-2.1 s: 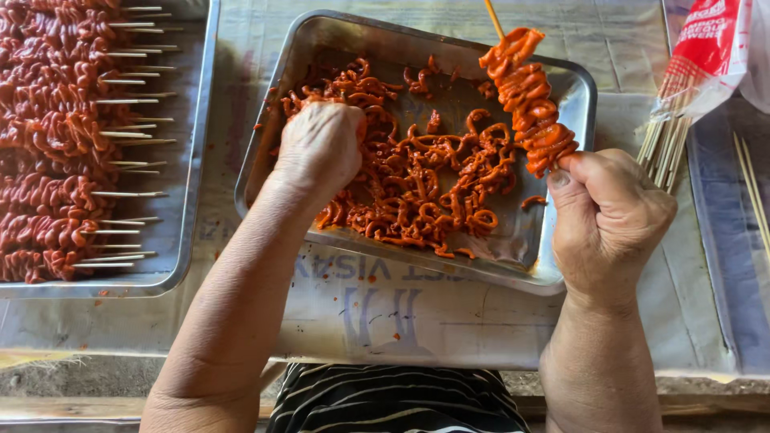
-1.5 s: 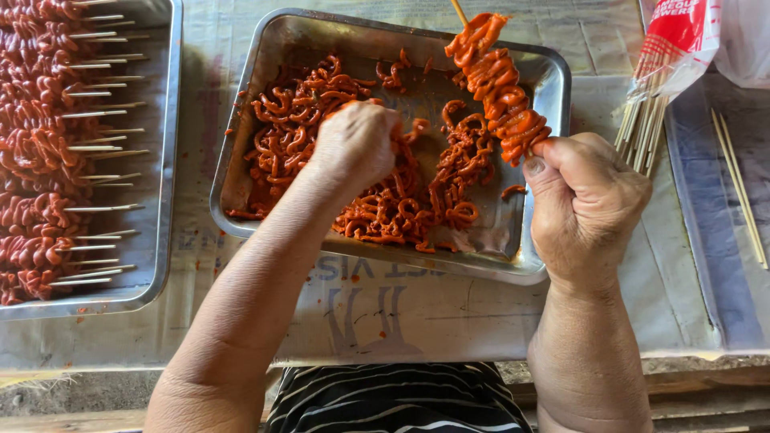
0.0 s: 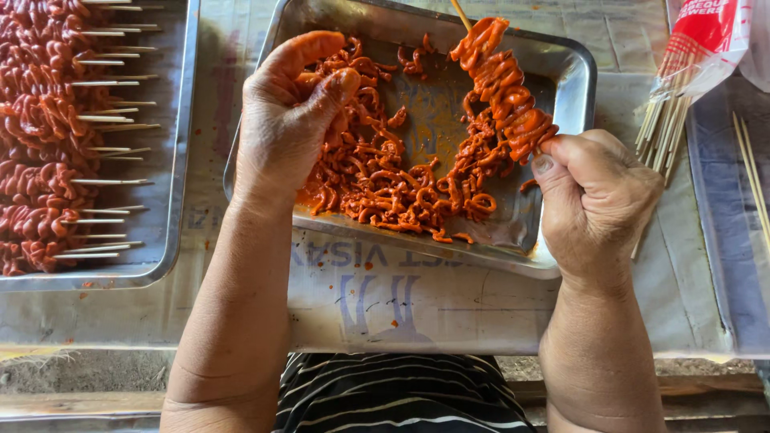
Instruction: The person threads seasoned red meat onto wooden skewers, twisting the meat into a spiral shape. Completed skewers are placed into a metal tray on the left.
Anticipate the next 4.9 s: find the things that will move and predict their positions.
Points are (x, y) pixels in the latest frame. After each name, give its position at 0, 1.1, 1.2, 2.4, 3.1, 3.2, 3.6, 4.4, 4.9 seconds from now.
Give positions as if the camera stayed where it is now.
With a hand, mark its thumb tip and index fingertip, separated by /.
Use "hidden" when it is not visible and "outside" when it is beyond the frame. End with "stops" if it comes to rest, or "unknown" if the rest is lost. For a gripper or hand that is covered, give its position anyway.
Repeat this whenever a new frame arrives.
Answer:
wooden skewer with red meat: (504, 90) (456, 109) (450, 114) (431, 126) (432, 124) (432, 126) (422, 126) stops
handful of seasoned red meat strips: (315, 84) (341, 74) (330, 64) (363, 74) (353, 77) (355, 78) (349, 89) (337, 76) (345, 83)
left hand: (351, 74)/(348, 50) (330, 57)/(343, 41) (326, 55)/(341, 36) (356, 69)/(367, 59) (327, 51)/(349, 53) (332, 53)/(354, 56) (342, 68)/(354, 62) (324, 54)/(325, 37) (335, 61)/(331, 47)
right hand: (542, 152)/(547, 146) (506, 157)/(512, 160) (500, 162)/(508, 161) (476, 169)/(480, 163) (477, 167)/(480, 162) (477, 167)/(480, 162) (477, 165)/(480, 162) (475, 164)/(479, 157) (476, 163)/(479, 155)

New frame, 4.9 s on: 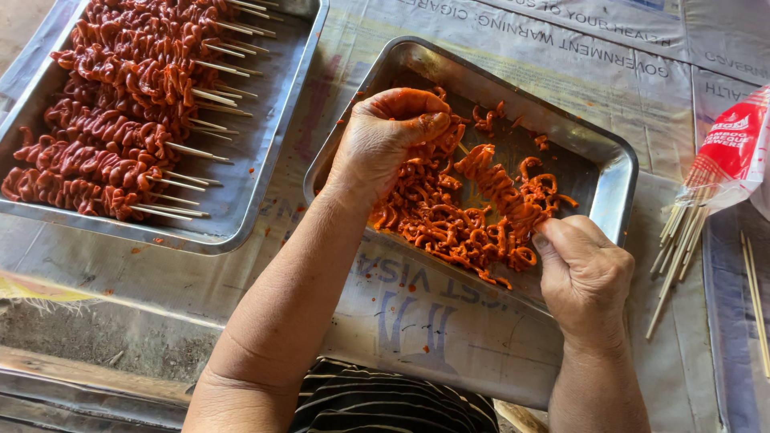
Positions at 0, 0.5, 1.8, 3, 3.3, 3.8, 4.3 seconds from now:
handful of seasoned red meat strips: (443, 135) (463, 140) (447, 135) (442, 131) (437, 138) (445, 148) (452, 149)
left hand: (442, 116)/(441, 104) (458, 127)/(458, 106) (440, 104)/(446, 109) (433, 105)/(439, 98) (437, 107)/(439, 99) (453, 117)/(456, 109) (456, 119)/(466, 122)

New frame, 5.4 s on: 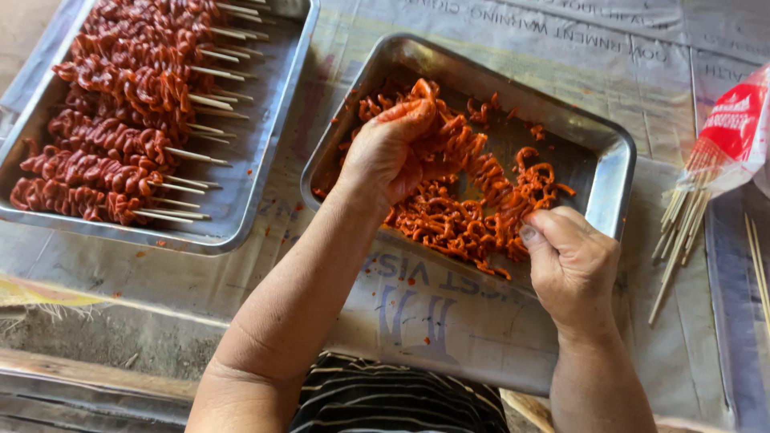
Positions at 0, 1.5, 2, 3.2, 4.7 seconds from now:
handful of seasoned red meat strips: (433, 118) (431, 124) (445, 132) (441, 128) (462, 132)
left hand: (424, 106)/(435, 107) (431, 104)/(438, 106) (442, 117)/(447, 111) (426, 108)/(431, 96) (447, 117)/(455, 109)

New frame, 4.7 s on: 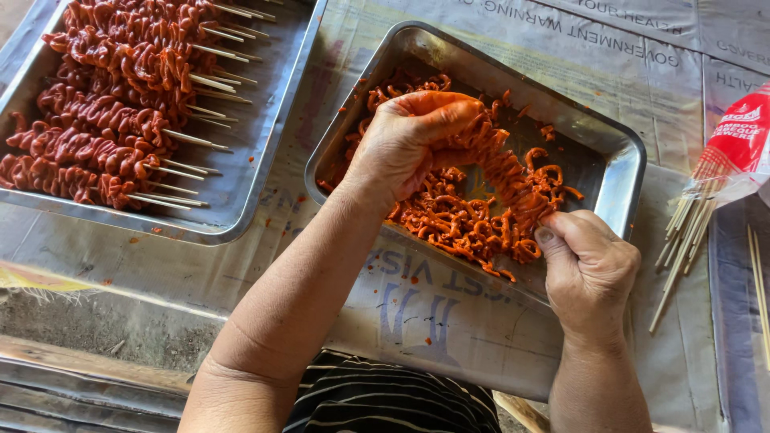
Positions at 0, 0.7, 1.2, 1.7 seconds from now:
handful of seasoned red meat strips: (476, 126) (483, 115) (489, 113) (475, 135)
left hand: (462, 110)/(470, 101) (462, 102)/(479, 94) (475, 125)/(485, 104) (464, 126)/(470, 108)

